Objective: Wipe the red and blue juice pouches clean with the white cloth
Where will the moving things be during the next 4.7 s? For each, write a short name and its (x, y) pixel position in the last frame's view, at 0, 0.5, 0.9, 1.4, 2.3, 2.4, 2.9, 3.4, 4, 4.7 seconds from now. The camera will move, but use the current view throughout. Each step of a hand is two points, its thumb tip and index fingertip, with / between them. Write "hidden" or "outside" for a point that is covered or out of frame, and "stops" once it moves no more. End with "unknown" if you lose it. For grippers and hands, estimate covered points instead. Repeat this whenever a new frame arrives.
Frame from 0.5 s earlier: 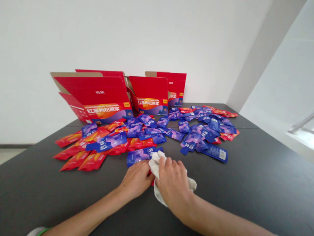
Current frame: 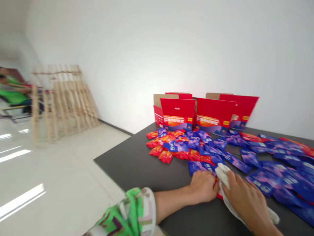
white cloth: (233, 192) (232, 192) (241, 194) (230, 194) (227, 194) (233, 194) (239, 194) (232, 196) (249, 195) (247, 197)
red juice pouch: (219, 189) (219, 189) (223, 188) (219, 185) (220, 186) (220, 186) (222, 185) (220, 188) (226, 186) (226, 186)
left hand: (219, 184)/(214, 186) (219, 185)/(215, 184) (218, 183)/(214, 183) (217, 180)/(215, 181) stops
right hand: (226, 183)/(228, 177) (227, 188)/(232, 189) (233, 183)/(238, 182) (230, 183)/(231, 176) (228, 186)/(228, 178) (230, 184)/(231, 178) (233, 186)/(235, 179) (231, 189)/(232, 182) (240, 184)/(244, 181) (237, 185)/(242, 182)

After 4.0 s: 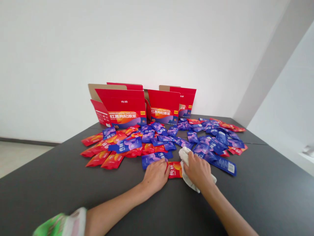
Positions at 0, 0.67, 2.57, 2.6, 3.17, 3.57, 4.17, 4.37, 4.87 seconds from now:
red juice pouch: (174, 170) (174, 170) (162, 154) stops
red juice pouch: (93, 139) (93, 139) (93, 139) (93, 139) (93, 139) (99, 137) (127, 133) (127, 133) hidden
red juice pouch: (113, 161) (113, 161) (113, 161) (113, 161) (137, 151) (135, 152) stops
red juice pouch: (98, 159) (98, 159) hidden hidden (122, 146) (125, 146) hidden hidden hidden
red juice pouch: (94, 150) (94, 150) (135, 135) (134, 136) hidden hidden hidden hidden hidden
left hand: (169, 166)/(168, 166) (170, 166)/(168, 168) (135, 138)/(127, 129) (133, 141)/(125, 130) (140, 157)/(135, 141) (109, 136)/(98, 129) (138, 131)/(135, 127) (137, 128)/(131, 120) (166, 136)/(166, 127)

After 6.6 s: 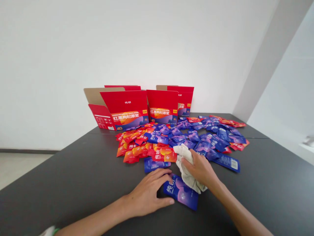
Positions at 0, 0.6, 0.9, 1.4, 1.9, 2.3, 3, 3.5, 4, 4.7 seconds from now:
white cloth: (188, 169) (187, 188) (190, 189) (193, 190) (184, 191) (185, 191) (193, 188) (204, 161) (185, 180) (196, 168)
blue juice pouch: (180, 191) (174, 187) (176, 186) (177, 186) (170, 185) (171, 186) (176, 186) (151, 138) (150, 133) (150, 133)
left hand: (171, 206)/(175, 183) (176, 202)/(174, 178) (176, 201)/(174, 178) (176, 201)/(173, 179) (177, 200)/(174, 177) (176, 200)/(174, 178) (175, 199)/(171, 180) (155, 147)/(144, 136) (202, 141)/(202, 131) (202, 135)/(199, 131)
right hand: (185, 160)/(188, 160) (181, 180)/(182, 171) (185, 179)/(185, 171) (184, 182)/(185, 173) (180, 184)/(181, 173) (181, 184)/(181, 173) (185, 182)/(185, 173) (202, 151)/(205, 152) (181, 172)/(183, 167) (193, 158)/(196, 157)

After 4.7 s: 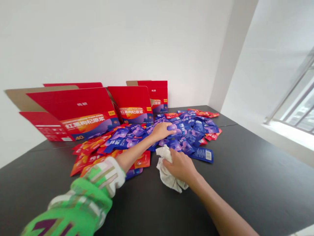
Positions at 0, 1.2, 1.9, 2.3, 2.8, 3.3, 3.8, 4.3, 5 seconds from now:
white cloth: (169, 170) (159, 178) (156, 177) (154, 183) (149, 189) (160, 178) (148, 192) (154, 185) (171, 162)
blue juice pouch: (171, 128) (142, 184) (143, 183) (141, 184) (137, 186) (145, 180) (135, 188) (140, 185) (114, 149)
left hand: (176, 132)/(173, 128) (146, 186)/(145, 180) (147, 195)/(148, 174) (147, 195)/(150, 174) (147, 194)/(150, 174) (148, 195)/(150, 173) (148, 195)/(151, 174) (148, 195)/(150, 174) (119, 153)/(110, 141)
right hand: (165, 160)/(170, 158) (152, 175)/(156, 166) (151, 173)/(155, 164) (150, 179)/(154, 169) (146, 183)/(149, 172) (151, 178)/(154, 168) (145, 185)/(149, 173) (149, 182)/(152, 172) (166, 154)/(171, 152)

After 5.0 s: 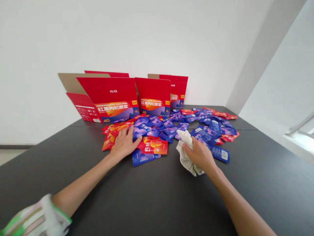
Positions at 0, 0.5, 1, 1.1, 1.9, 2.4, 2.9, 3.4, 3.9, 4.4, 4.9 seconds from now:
white cloth: (188, 153) (183, 162) (182, 161) (182, 161) (183, 161) (194, 151) (184, 167) (184, 163) (183, 163) (174, 171) (177, 165)
blue juice pouch: hidden hidden (179, 126) (180, 125) (178, 120) (177, 167) (171, 170) (172, 166) (170, 165) (164, 167) (166, 165)
left hand: (142, 138)/(134, 126) (176, 135)/(174, 122) (180, 132)/(180, 128) (180, 131)/(180, 127) (182, 119)/(181, 119) (163, 178)/(171, 174) (171, 178)/(172, 170) (173, 171)/(172, 171) (176, 172)/(174, 157) (174, 173)/(172, 150) (174, 174)/(171, 149)
right hand: (185, 145)/(188, 145) (179, 154)/(182, 152) (179, 154)/(182, 151) (179, 153)/(182, 151) (180, 153)/(182, 151) (192, 143)/(195, 143) (178, 157)/(181, 155) (182, 152)/(186, 150) (178, 156)/(181, 153) (172, 163)/(174, 156) (174, 162)/(176, 155)

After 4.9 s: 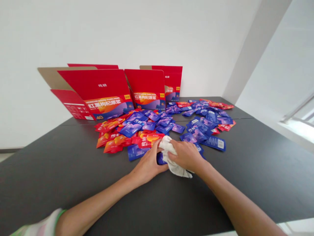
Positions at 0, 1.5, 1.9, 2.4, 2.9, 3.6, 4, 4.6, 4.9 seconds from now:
white cloth: (173, 157) (175, 166) (175, 166) (176, 161) (175, 163) (176, 161) (180, 159) (175, 164) (181, 159)
right hand: (170, 154)/(171, 147) (169, 156)/(170, 149) (169, 156)/(170, 150) (170, 156)/(170, 148) (170, 155)/(171, 149) (170, 155)/(172, 151) (172, 155)/(173, 150) (169, 157)/(171, 152) (176, 150)/(179, 147)

